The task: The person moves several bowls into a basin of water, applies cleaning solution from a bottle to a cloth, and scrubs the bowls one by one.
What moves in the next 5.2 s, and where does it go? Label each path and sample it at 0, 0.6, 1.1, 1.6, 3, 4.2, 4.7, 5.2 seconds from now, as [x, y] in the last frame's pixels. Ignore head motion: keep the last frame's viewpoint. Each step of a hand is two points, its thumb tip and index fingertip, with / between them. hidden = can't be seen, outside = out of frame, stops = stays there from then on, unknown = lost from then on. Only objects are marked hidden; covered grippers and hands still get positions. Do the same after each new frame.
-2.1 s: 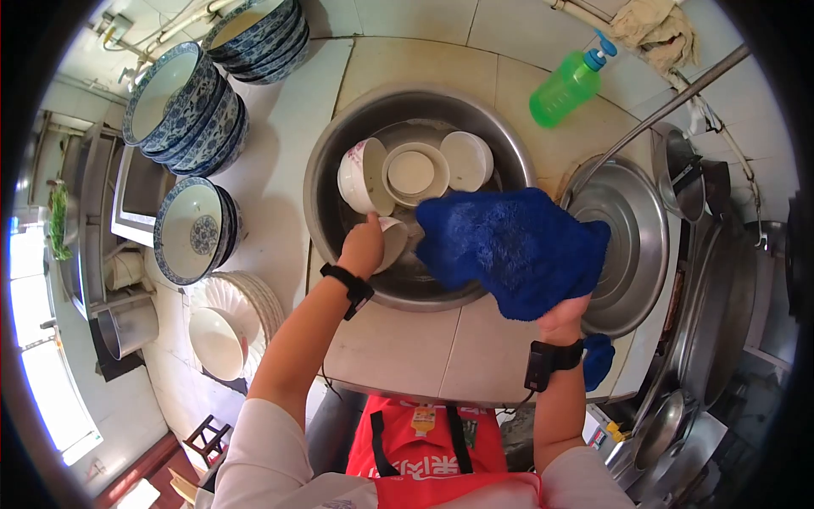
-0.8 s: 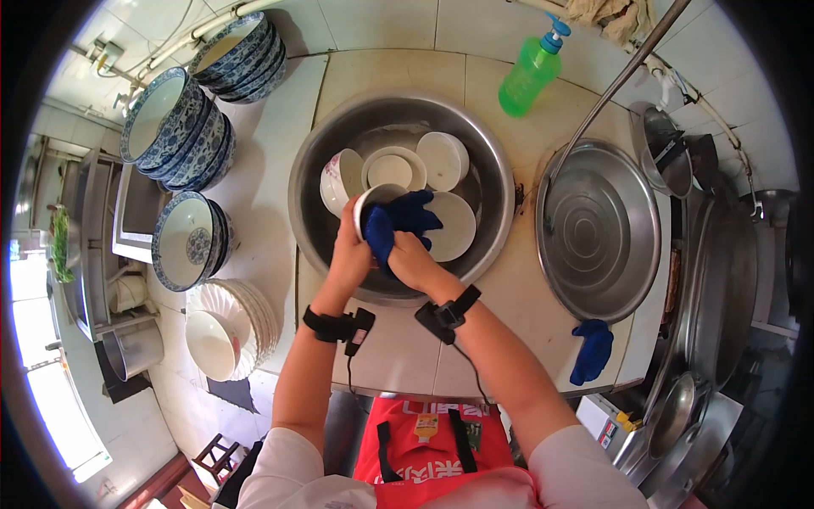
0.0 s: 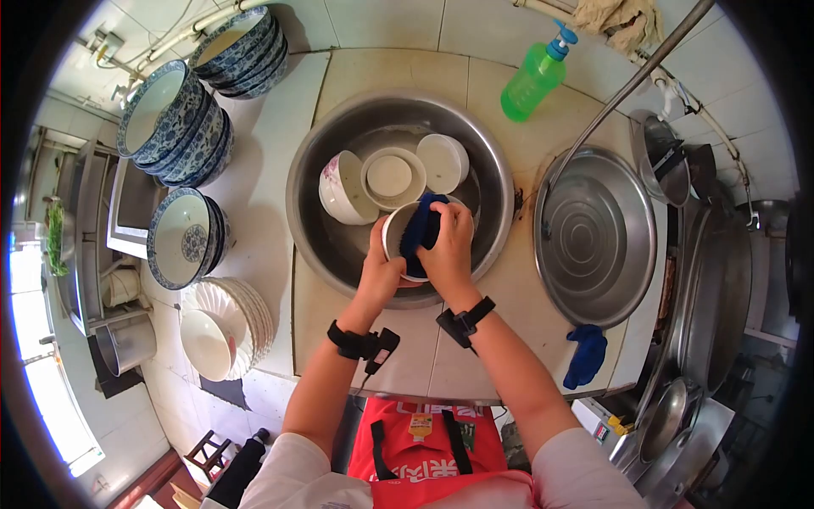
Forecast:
blue cleaning cloth: [422, 229] [427, 265] [433, 271] [446, 255] [446, 264] [454, 254] [465, 246] [473, 270]
small plain white bowl: [408, 239] [423, 290] [421, 274] [425, 251] [429, 269] [435, 236] [435, 261] [446, 233]
left hand: [404, 263]/[392, 211] [400, 270]/[421, 248] [407, 256]/[411, 247] [406, 257]/[409, 240] [419, 266]/[423, 250] [435, 286]/[443, 268] [427, 275]/[429, 255] [438, 281]/[441, 269]
right hand: [423, 237]/[432, 209] [440, 253]/[417, 240] [442, 242]/[440, 220] [443, 243]/[465, 226] [448, 260]/[436, 237] [444, 259]/[452, 213] [456, 225]/[431, 215] [472, 258]/[482, 223]

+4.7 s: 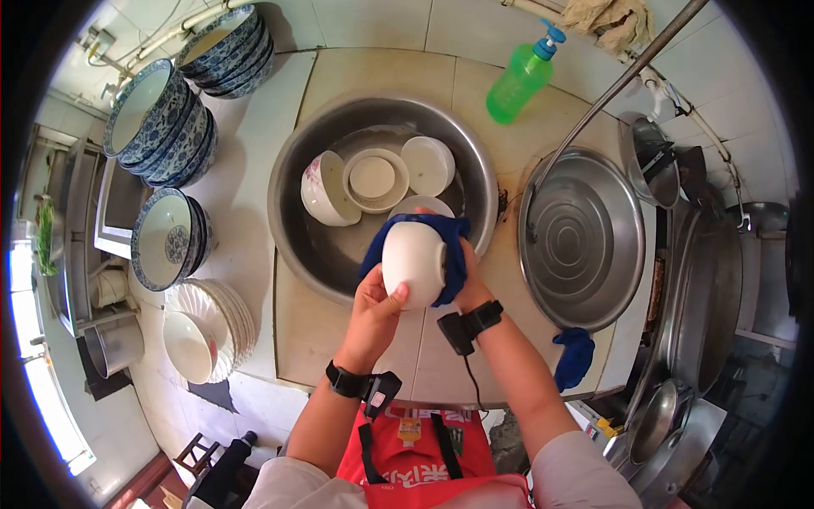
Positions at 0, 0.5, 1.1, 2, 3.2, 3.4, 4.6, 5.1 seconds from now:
blue cleaning cloth: [446, 248] [453, 274] [473, 291] [473, 251] [662, 369] [662, 368] [621, 332] [577, 324]
small plain white bowl: [415, 263] [425, 235] [441, 273] [432, 275] [577, 263] [559, 260] [580, 275] [580, 275]
left hand: [405, 278]/[408, 258] [417, 285]/[421, 272] [408, 315]/[410, 312] [422, 290]/[419, 246] [565, 251]/[576, 231] [549, 245]/[554, 226] [378, 237]/[364, 222] [401, 225]/[399, 228]
right hand: [437, 227]/[412, 217] [452, 261]/[463, 225] [469, 275]/[463, 266] [452, 273]/[467, 238] [680, 369]/[668, 359] [681, 375]/[673, 364] [649, 329]/[636, 316] [616, 327]/[599, 310]

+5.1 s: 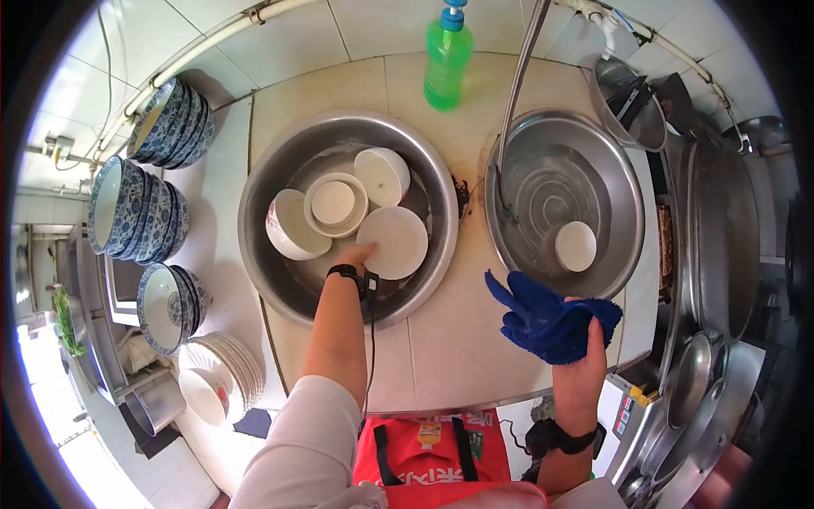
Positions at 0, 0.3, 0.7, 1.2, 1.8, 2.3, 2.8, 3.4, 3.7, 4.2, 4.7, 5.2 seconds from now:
blue cleaning cloth: [553, 319] [548, 330] [436, 280] [369, 277] [366, 286] [367, 284] [378, 258] [356, 229] [381, 248] [368, 253] [401, 245] [408, 248]
white bowl with red flowers: [392, 243] [388, 245] [347, 256] [316, 254] [348, 267] [360, 255] [349, 267] [344, 265] [349, 244] [347, 266] [369, 256] [366, 264]
left hand: [376, 240]/[377, 242] [364, 245]/[364, 235] [321, 257]/[323, 229] [295, 269]/[283, 233] [337, 288]/[325, 246] [339, 262]/[343, 229] [334, 273]/[337, 233] [329, 250]/[331, 229] [347, 258]/[344, 245] [345, 257]/[342, 255] [356, 266]/[359, 238] [319, 284]/[347, 284]
right hand: [601, 316]/[578, 298] [592, 320]/[572, 301] [468, 256]/[440, 242] [387, 254]/[374, 231] [369, 268]/[357, 252] [371, 293]/[363, 273] [382, 235]/[400, 185] [360, 230]/[366, 220] [376, 237]/[383, 229] [375, 245]/[366, 231] [393, 253]/[387, 236] [400, 249]/[403, 229]

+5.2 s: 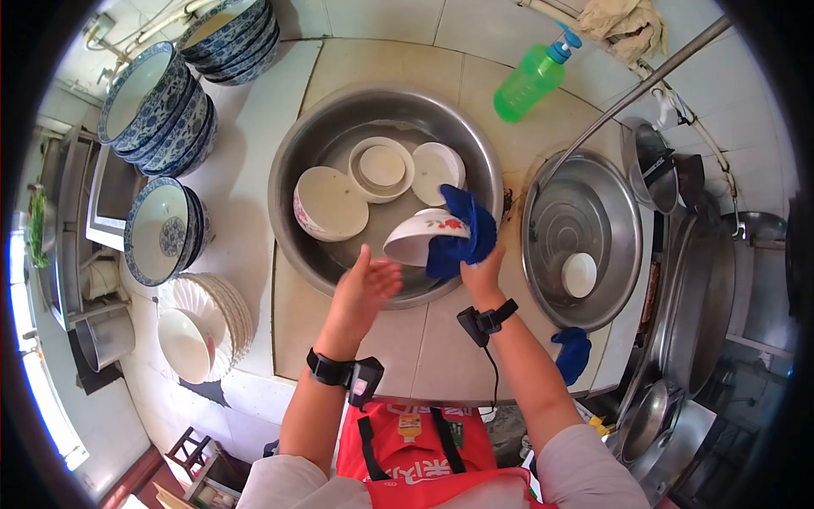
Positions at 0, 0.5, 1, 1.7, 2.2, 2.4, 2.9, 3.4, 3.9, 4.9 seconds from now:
blue cleaning cloth: [466, 234] [460, 243] [453, 248] [451, 233] [448, 281] [447, 286] [476, 293] [473, 288] [443, 256] [539, 326]
white bowl with red flowers: [425, 238] [414, 239] [428, 225] [413, 269] [410, 254] [433, 255] [431, 267] [418, 270] [421, 250] [511, 265]
left hand: [364, 246]/[387, 254] [397, 240]/[402, 233] [427, 274]/[426, 266] [446, 298]/[444, 286] [406, 263]/[408, 255] [433, 285]/[427, 279] [428, 324]/[439, 312] [394, 287]/[394, 251] [403, 283]/[395, 232] [508, 287]/[498, 271]
right hand: [457, 233]/[466, 215] [444, 262]/[460, 222] [421, 241]/[447, 200] [450, 212]/[431, 218] [459, 242]/[422, 239] [464, 251]/[428, 243] [479, 271]/[460, 263] [471, 264]/[468, 255] [428, 244]/[427, 228] [567, 300]/[545, 282]

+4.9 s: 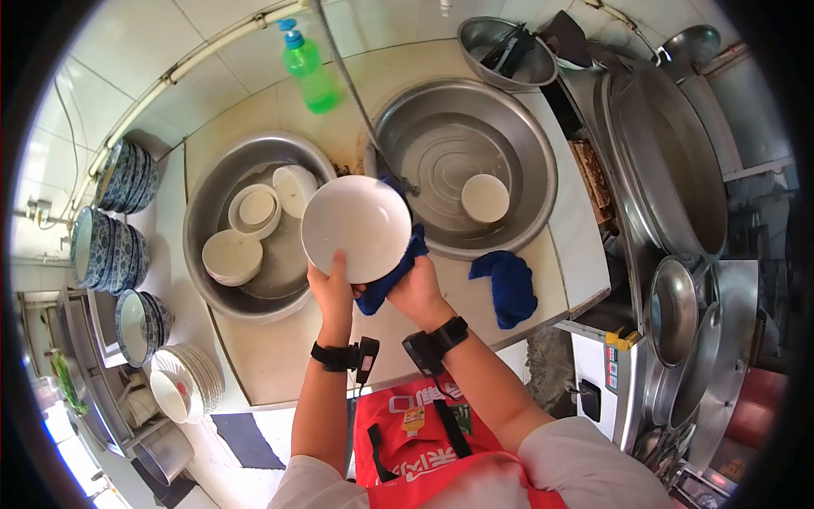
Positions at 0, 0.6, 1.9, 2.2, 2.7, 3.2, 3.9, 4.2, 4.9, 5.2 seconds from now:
blue cleaning cloth: [396, 271] [480, 258] [527, 245] [552, 239] [543, 239] [473, 257] [344, 295] [357, 298] [344, 280] [295, 249]
white bowl with red flowers: [356, 229] [461, 204] [451, 169] [436, 164] [440, 171] stops
large white bowl with pink pattern: [233, 257] [233, 257] [233, 257] [233, 257] [233, 257] [233, 257] [237, 257] [225, 255] [236, 244] [274, 254]
left hand: [341, 250]/[335, 241] [439, 203]/[431, 200] [427, 157]/[427, 140] [420, 157]/[422, 136] [419, 182]/[413, 165] [285, 229]/[280, 229] [224, 268]/[221, 269] [205, 269]/[195, 251] [212, 274]/[202, 247] [264, 289]/[262, 261]
right hand: [412, 231]/[377, 227] [501, 219]/[474, 212] [546, 213]/[522, 214] [567, 216]/[544, 209] [558, 214]/[537, 209] [490, 217]/[458, 216] [365, 259]/[331, 263] [372, 257]/[340, 263] [363, 250]/[330, 257] [291, 256]/[284, 257]

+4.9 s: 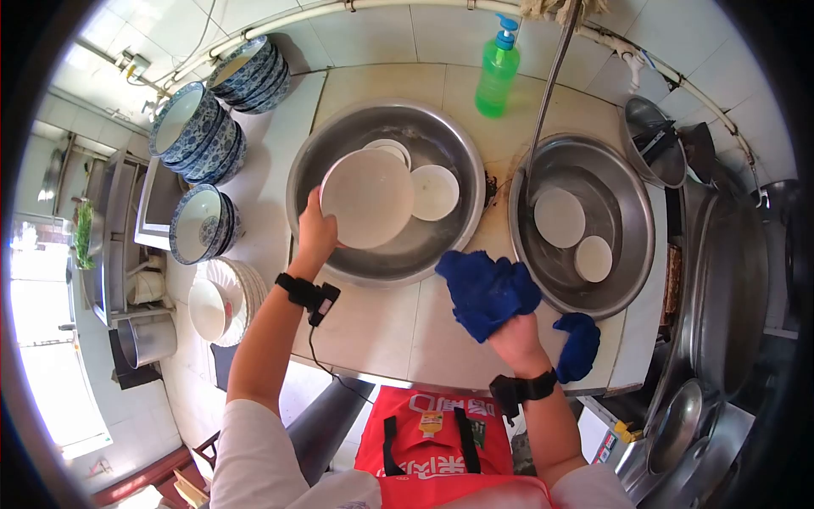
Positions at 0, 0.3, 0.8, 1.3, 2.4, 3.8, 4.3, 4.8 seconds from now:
blue cleaning cloth: [488, 291] [452, 241] [397, 230] [417, 262] [419, 265] [410, 284] [417, 258] [408, 285]
large white bowl with pink pattern: [366, 199] [401, 227] [406, 214] [400, 236] [421, 239] [415, 256] [419, 265] [411, 268]
left hand: [328, 215]/[327, 184] [381, 257]/[385, 227] [355, 220]/[367, 207] [355, 228]/[367, 222] [384, 254]/[385, 248] [376, 238]/[378, 231] [377, 249]/[380, 245] [369, 247]/[371, 237]
right hand: [520, 274]/[482, 264] [449, 246]/[431, 240] [376, 260]/[376, 234] [431, 285]/[428, 280] [409, 289]/[409, 283] [405, 324]/[400, 288] [399, 289]/[414, 276] [415, 306]/[424, 300]

